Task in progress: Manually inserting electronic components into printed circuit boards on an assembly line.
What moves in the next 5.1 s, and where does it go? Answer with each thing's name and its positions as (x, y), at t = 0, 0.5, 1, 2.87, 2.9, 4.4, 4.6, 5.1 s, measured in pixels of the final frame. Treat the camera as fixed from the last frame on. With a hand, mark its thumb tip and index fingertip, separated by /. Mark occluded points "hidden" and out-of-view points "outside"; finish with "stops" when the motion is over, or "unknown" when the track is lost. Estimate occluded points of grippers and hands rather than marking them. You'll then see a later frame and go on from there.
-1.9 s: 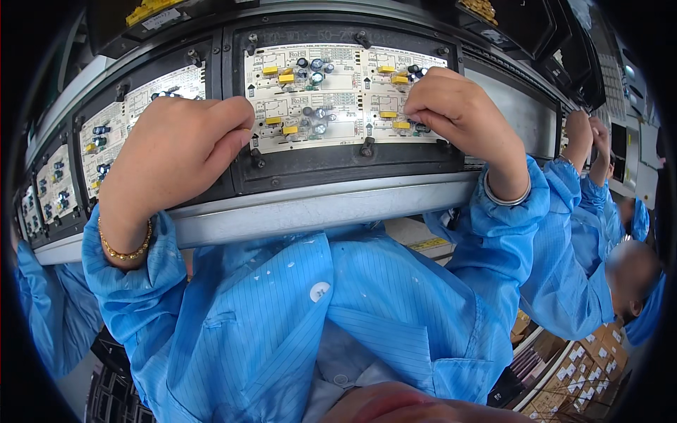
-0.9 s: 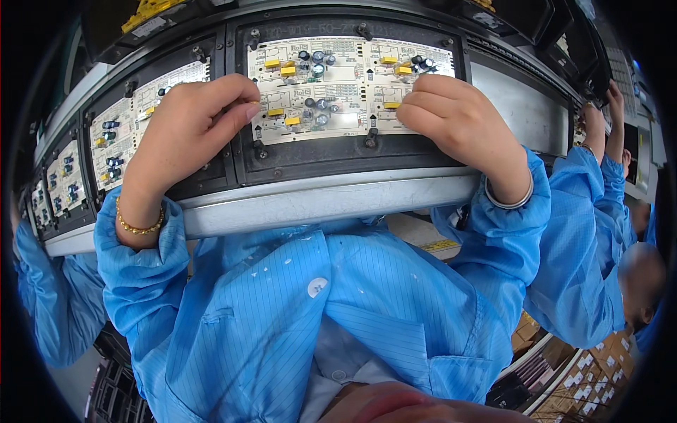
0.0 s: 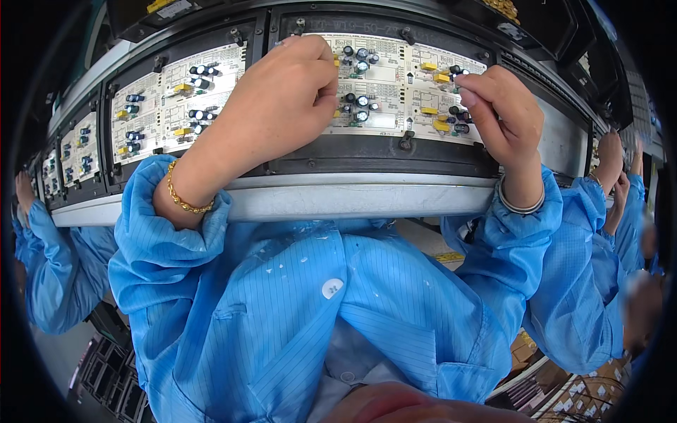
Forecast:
black carrier tray with white circuit boards: (391, 90) (391, 90) (391, 90) (391, 90) (391, 90) (343, 88) (346, 84) (328, 82)
left hand: (325, 97)/(316, 91) (323, 97)/(314, 91) (330, 99)/(323, 92) (306, 151)/(317, 128) (305, 151)/(316, 129) (244, 152)/(276, 142) (256, 150)/(284, 141) (248, 154)/(252, 153)
right hand: (460, 93)/(457, 80) (451, 93)/(448, 79) (437, 89)/(432, 74) (538, 40)/(535, 29) (537, 39)/(535, 28) outside stops

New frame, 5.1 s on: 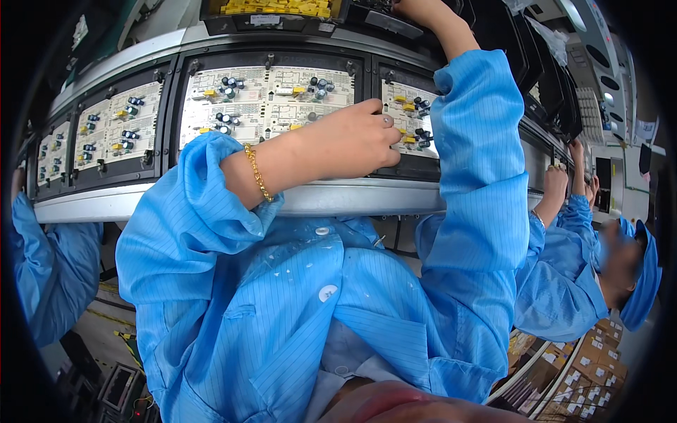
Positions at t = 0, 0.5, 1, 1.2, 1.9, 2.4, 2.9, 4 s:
black carrier tray with white circuit boards: (266, 110) (262, 107) (267, 103) (272, 97) stops
small black component with metal pins: hidden hidden hidden hidden (452, 89) (424, 96) hidden hidden
small black component with metal pins: hidden hidden (464, 72) (470, 109) (475, 85) (502, 121) (479, 118) (478, 124)
left hand: (375, 157)/(374, 157) (374, 153)/(375, 153) (371, 145)/(374, 145) (378, 130)/(386, 128) (453, 85)/(445, 92) (423, 93)/(424, 92) (412, 89)/(408, 87) (401, 97)/(399, 97)
right hand: (396, 6)/(401, 6) outside (470, 83)/(463, 81) (475, 113)/(468, 106) (484, 88)/(469, 84) (509, 121)/(502, 120) (481, 118)/(480, 121) (481, 124)/(481, 126)

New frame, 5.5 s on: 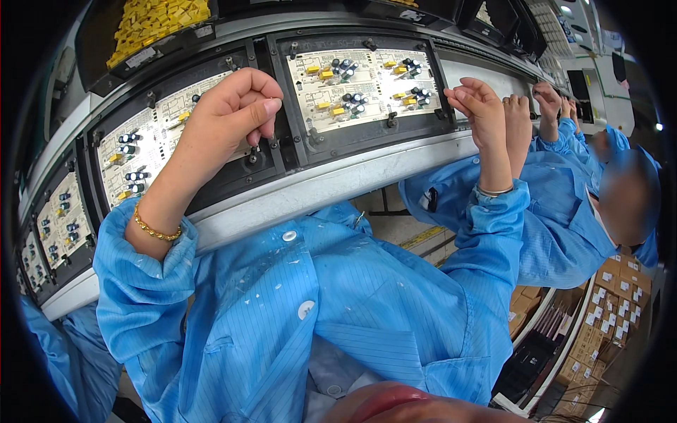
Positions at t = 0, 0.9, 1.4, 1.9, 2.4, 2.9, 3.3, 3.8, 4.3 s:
small black component with metal pins: hidden hidden hidden hidden hidden (325, 89) (327, 98) (344, 101) hidden
left hand: (276, 102)/(278, 101) (335, 86)/(335, 86) (325, 85)/(325, 85) (321, 86)/(325, 84) (321, 87)/(323, 88) (321, 95)/(325, 83) (318, 104)/(324, 81) (332, 115)/(356, 79) (320, 128)/(342, 104)
right hand: (459, 90)/(456, 81) (461, 80)/(460, 75) (461, 82)/(463, 81) (466, 86)/(465, 88) (468, 86)/(469, 88) (366, 100)/(367, 89) (334, 109)/(336, 99) (355, 102)/(357, 94) (504, 67)/(503, 66)

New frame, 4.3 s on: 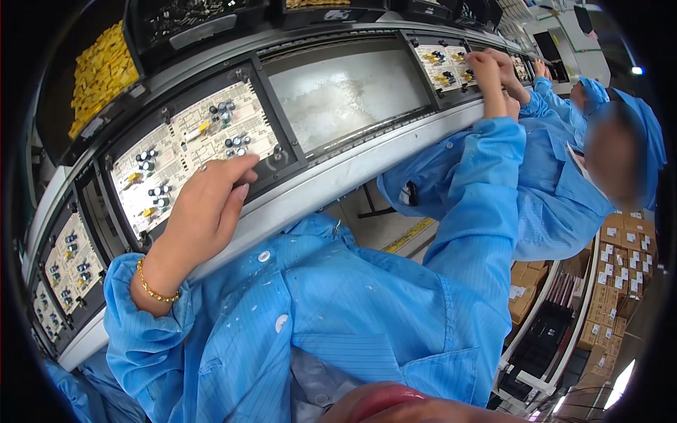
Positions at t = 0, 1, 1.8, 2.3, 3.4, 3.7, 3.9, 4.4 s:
black carrier tray with white circuit boards: (446, 67) (446, 67) (446, 67) (446, 67) (446, 67) (450, 67) (447, 69) (407, 72)
left hand: (238, 190)/(253, 157) (211, 202)/(226, 192) (215, 212)/(230, 198) (205, 220)/(223, 203) (195, 233)/(207, 222) (190, 236)/(203, 224) (186, 237)/(200, 224) (177, 241)/(191, 227)
right hand: (462, 53)/(460, 53) (449, 60)/(449, 61) (453, 44)/(452, 42) (183, 18)/(179, 17) (478, 48)/(476, 51) (452, 87)/(454, 87) (451, 88)/(452, 89) (411, 97)/(411, 93)

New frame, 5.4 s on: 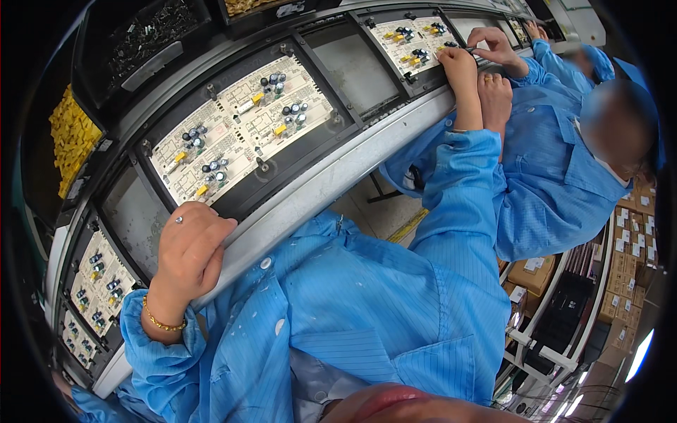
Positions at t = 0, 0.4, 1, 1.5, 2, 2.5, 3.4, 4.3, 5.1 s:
black carrier tray with white circuit boards: (238, 130) (238, 130) (238, 130) (253, 143) (235, 162) (239, 162) (252, 130) stops
small black component with metal pins: hidden hidden hidden hidden hidden hidden (235, 117) (222, 123) (261, 59)
right hand: (436, 52)/(438, 54) (436, 52)/(438, 51) (417, 41)/(418, 37) (147, 47)/(140, 37) (176, 27)/(181, 18) outside (241, 115)/(230, 126) (232, 111)/(230, 122) (261, 64)/(254, 60)

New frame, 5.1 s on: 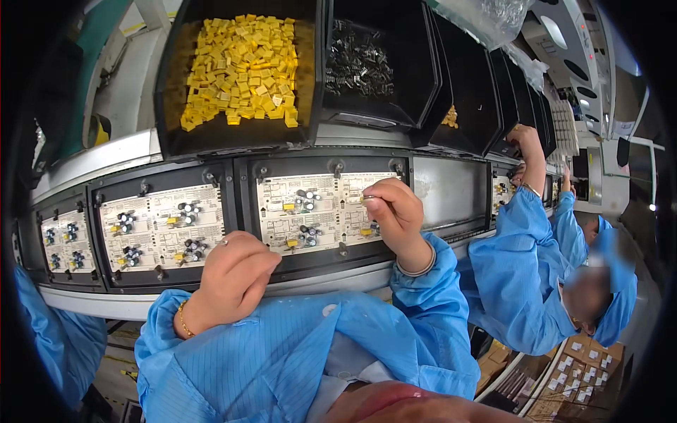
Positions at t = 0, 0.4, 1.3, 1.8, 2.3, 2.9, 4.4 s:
small black component with metal pins: (367, 197) (401, 102) hidden hidden hidden hidden hidden
small black component with metal pins: hidden (278, 261) hidden hidden hidden hidden (348, 292)
left hand: (266, 269)/(274, 260) (268, 268)/(274, 260) (272, 269)/(278, 262) (254, 272)/(260, 264) (255, 267)/(259, 260) (245, 267)/(249, 260) (324, 300)/(345, 292)
right hand: (365, 200)/(362, 193) (400, 110)/(404, 107) (437, 179)/(429, 175) (435, 140)/(433, 131) (421, 188)/(423, 185) (416, 194)/(419, 194) (362, 287)/(365, 282)

